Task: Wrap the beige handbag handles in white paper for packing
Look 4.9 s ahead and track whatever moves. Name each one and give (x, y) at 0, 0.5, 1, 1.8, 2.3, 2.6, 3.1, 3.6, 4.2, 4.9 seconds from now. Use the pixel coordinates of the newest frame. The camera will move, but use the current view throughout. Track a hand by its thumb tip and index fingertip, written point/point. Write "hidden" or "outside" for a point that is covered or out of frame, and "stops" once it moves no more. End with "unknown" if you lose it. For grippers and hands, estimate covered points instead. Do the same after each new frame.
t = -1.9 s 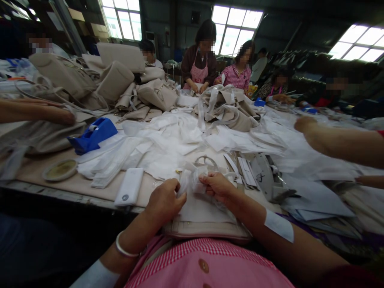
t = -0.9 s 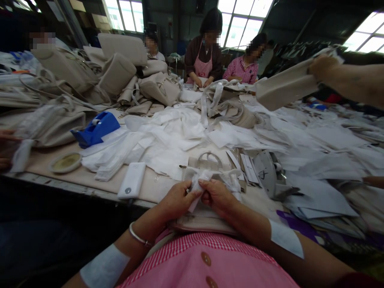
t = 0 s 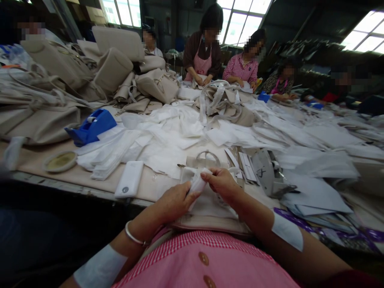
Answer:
white wrapping paper strip: (199, 183) (195, 183) (192, 186) (197, 184) (195, 179) (195, 178) (195, 179) (194, 179) (192, 176) (191, 176)
brown cardboard strip: hidden hidden hidden hidden hidden hidden hidden (243, 158) (216, 175) (200, 186)
left hand: (198, 193)/(194, 197) (195, 192)/(190, 200) (197, 195)/(194, 197) (197, 191)/(191, 201) (195, 186)/(194, 192) (197, 185)/(194, 186) (197, 185)/(195, 186) (195, 185)/(195, 188) (193, 184)/(192, 183) (192, 185)/(179, 169)
right hand: (201, 174)/(207, 180) (205, 182)/(201, 170) (193, 188)/(190, 187) (208, 184)/(199, 174) (259, 168)/(255, 167) (248, 167)/(246, 167) (232, 159)/(235, 157) (244, 157)/(249, 160) (227, 178)/(228, 184) (204, 188)/(204, 194)

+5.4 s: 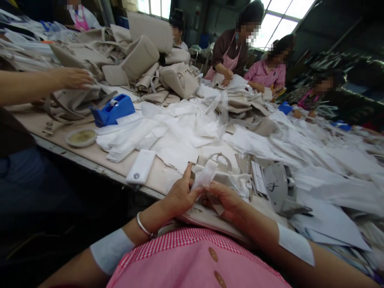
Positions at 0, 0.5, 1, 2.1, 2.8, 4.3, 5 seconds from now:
white wrapping paper strip: (205, 176) (206, 176) (207, 179) (199, 182) (202, 183) (200, 184) (199, 184)
brown cardboard strip: (215, 204) (209, 200) (208, 196) hidden hidden hidden hidden
left hand: (202, 188)/(190, 163) (204, 190)/(192, 172) (205, 191)/(201, 187) (204, 191)/(198, 199) stops
right hand: (204, 187)/(201, 185) (202, 185)/(201, 183) (208, 192)/(209, 198) unknown

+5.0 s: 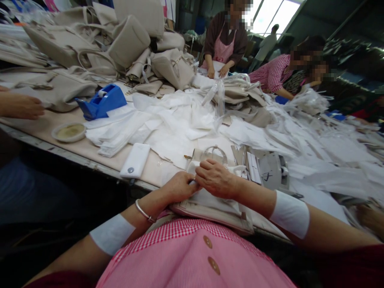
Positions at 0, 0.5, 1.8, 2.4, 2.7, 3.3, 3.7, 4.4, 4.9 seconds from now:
white wrapping paper strip: (194, 176) (196, 182) (203, 176) (204, 174) (207, 175) (204, 174) stops
left hand: (202, 184)/(196, 191) (200, 185)/(198, 191) (202, 179)/(198, 179) (202, 179)/(197, 181) (202, 182)/(200, 186) (198, 183)/(194, 185) (198, 184)/(193, 186) (200, 180)/(203, 181) (202, 184)/(200, 182)
right hand: (197, 181)/(198, 181) (203, 187)/(202, 186) (297, 184)/(297, 187) (291, 202)/(295, 207) (272, 193)/(271, 198) (201, 181)/(204, 188) (198, 179)/(204, 188) (204, 180)/(207, 184) (212, 183)/(207, 184)

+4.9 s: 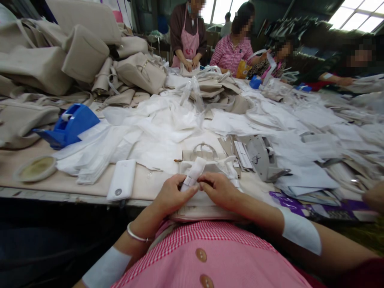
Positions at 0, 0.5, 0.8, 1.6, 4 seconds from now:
beige handbag: (207, 192) (209, 190) (209, 189) (209, 192) (223, 149)
white wrapping paper strip: (193, 175) (185, 174) (186, 174) (181, 198) hidden
left hand: (194, 187)/(192, 185) (193, 179)/(194, 175) (191, 179)/(185, 180) (178, 180)/(183, 182) unknown
right hand: (204, 183)/(200, 186) (224, 179)/(222, 171) (221, 178)/(222, 171) (187, 208)/(175, 187) (259, 159)/(249, 158)

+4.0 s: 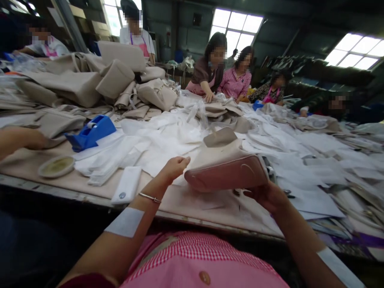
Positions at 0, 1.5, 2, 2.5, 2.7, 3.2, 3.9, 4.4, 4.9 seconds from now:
beige handbag: (223, 164) hidden hidden (203, 182) (199, 188) (217, 195) (222, 198) (222, 203) (222, 203)

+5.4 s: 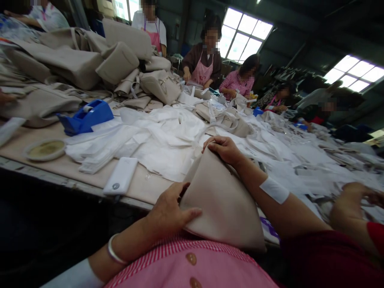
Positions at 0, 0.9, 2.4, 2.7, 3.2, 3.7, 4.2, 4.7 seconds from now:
beige handbag: (221, 200) (220, 204) (215, 203) (210, 197) stops
left hand: (198, 210)/(194, 187) (194, 195)/(193, 201) (217, 194)/(220, 172) (210, 199)/(211, 174) (210, 198)/(207, 174) (209, 197)/(207, 173) (209, 193)/(207, 172) (205, 190)/(208, 172)
right hand: (207, 147)/(205, 151) (199, 160)/(201, 162) (194, 180)/(193, 169) (217, 161)/(215, 161) (213, 186)/(212, 189) (220, 171)/(219, 175) (254, 269)/(247, 256) (259, 219)/(257, 218)

